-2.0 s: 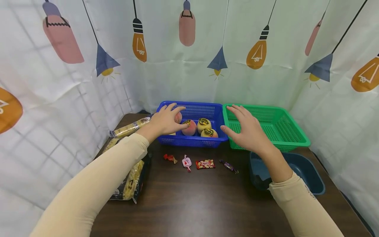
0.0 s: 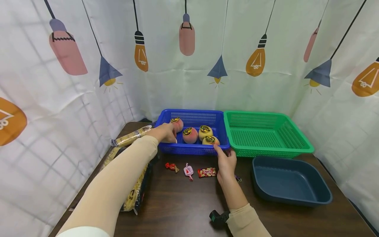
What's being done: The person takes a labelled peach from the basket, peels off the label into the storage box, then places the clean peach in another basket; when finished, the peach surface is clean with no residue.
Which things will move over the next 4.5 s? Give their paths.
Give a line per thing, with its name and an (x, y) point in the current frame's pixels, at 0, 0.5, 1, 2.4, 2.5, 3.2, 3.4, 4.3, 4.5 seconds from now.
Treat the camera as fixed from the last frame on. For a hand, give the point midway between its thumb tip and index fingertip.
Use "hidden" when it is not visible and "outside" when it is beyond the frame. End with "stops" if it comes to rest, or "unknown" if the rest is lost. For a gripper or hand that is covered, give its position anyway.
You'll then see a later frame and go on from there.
pale yellow peach: (173, 140) (173, 137) (176, 131) (195, 161) (195, 162) (192, 164) (194, 166) (197, 170) (197, 170)
black and gold label: hidden hidden (172, 125) hidden hidden (186, 163) (189, 165) (198, 167) (199, 167)
left hand: (169, 141) (168, 138) (174, 130) (188, 158) (188, 159) (191, 164) (192, 165) (195, 172) (194, 171)
right hand: (215, 145) (216, 145) (216, 145) (216, 146) (216, 146) (209, 153) (202, 156) (192, 169) (193, 169)

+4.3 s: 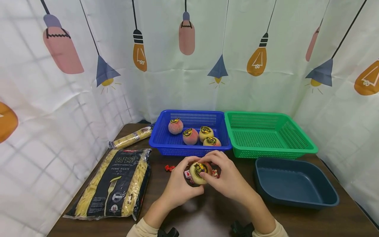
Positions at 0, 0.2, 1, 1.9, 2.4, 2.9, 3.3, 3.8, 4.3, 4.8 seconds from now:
pale yellow peach: (200, 172) (199, 173) (199, 170) (200, 169) (199, 170) (199, 171) (199, 171) (200, 172) (226, 185) (251, 155)
black and gold label: (200, 169) (201, 170) (234, 164) (270, 182) stops
left hand: (196, 175) (196, 174) (196, 173) (194, 172) (195, 173) (195, 173) (195, 173) (196, 175) (223, 186) (249, 156)
right hand: (194, 172) (195, 172) (231, 165) (265, 179) (265, 180) (266, 168) (294, 131) (305, 139) (304, 141) unknown

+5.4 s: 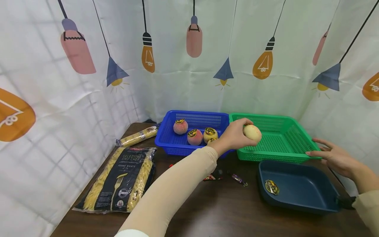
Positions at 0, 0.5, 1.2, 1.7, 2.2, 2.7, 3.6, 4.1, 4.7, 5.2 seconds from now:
pale yellow peach: (252, 134) (256, 140) (279, 144) stops
pink peach: (181, 126) (181, 126) (181, 126) (181, 126) (181, 126) (182, 126) (182, 126) (182, 123) (201, 126) (206, 154)
black and gold label: (180, 121) (180, 121) (180, 121) (180, 121) (180, 121) hidden hidden (180, 114) (190, 124) (195, 154)
left hand: (251, 135) (251, 143) (254, 143) (225, 121) (189, 120) (182, 123) (180, 124) (180, 121) (196, 126) (199, 155)
right hand: (310, 146) (310, 146) (296, 143) (250, 151) (223, 157) (225, 146) stops

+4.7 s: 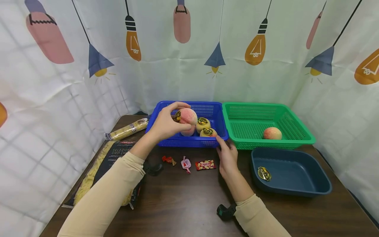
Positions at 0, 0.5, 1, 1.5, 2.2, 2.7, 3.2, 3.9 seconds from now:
pink peach: (187, 118) (193, 148) (190, 159) (191, 161) (192, 166) (192, 166) (193, 163) (191, 162)
black and gold label: (177, 117) (183, 148) (183, 158) (192, 161) (197, 167) (199, 169) (203, 170) (254, 157)
left hand: (186, 117) (189, 148) (188, 158) (190, 162) (193, 168) (193, 169) (192, 167) (191, 164)
right hand: (216, 136) (215, 137) (217, 146) (201, 152) (190, 167) (192, 169) (201, 172) (252, 157)

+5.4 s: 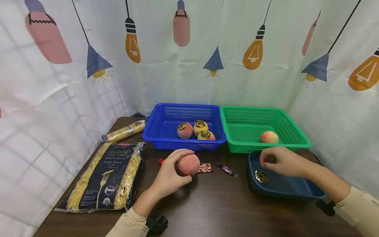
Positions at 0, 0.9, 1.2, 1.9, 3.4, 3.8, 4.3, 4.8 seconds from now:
pink peach: (189, 165) (187, 167) (186, 168) (195, 174) (243, 136) stops
left hand: (187, 167) (187, 168) (188, 168) (196, 172) (245, 133) (246, 136) (247, 141) (238, 139)
right hand: (257, 166) (302, 128) (304, 133) (299, 138) (299, 139) (299, 139) (297, 137) (270, 139)

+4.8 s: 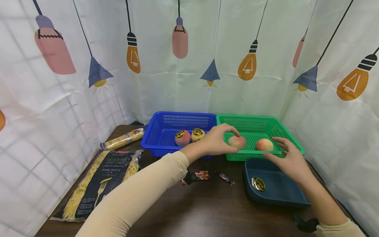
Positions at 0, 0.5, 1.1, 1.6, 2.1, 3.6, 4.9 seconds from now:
pink peach with label: (182, 138) (182, 138) (182, 138) (182, 138) (183, 137) (197, 129) (188, 170)
left hand: (234, 145) (208, 132) (188, 127) (184, 132) (183, 135) (194, 126) (187, 171)
right hand: (265, 145) (223, 162) (206, 160) (212, 148) (212, 147) (212, 146) (211, 155)

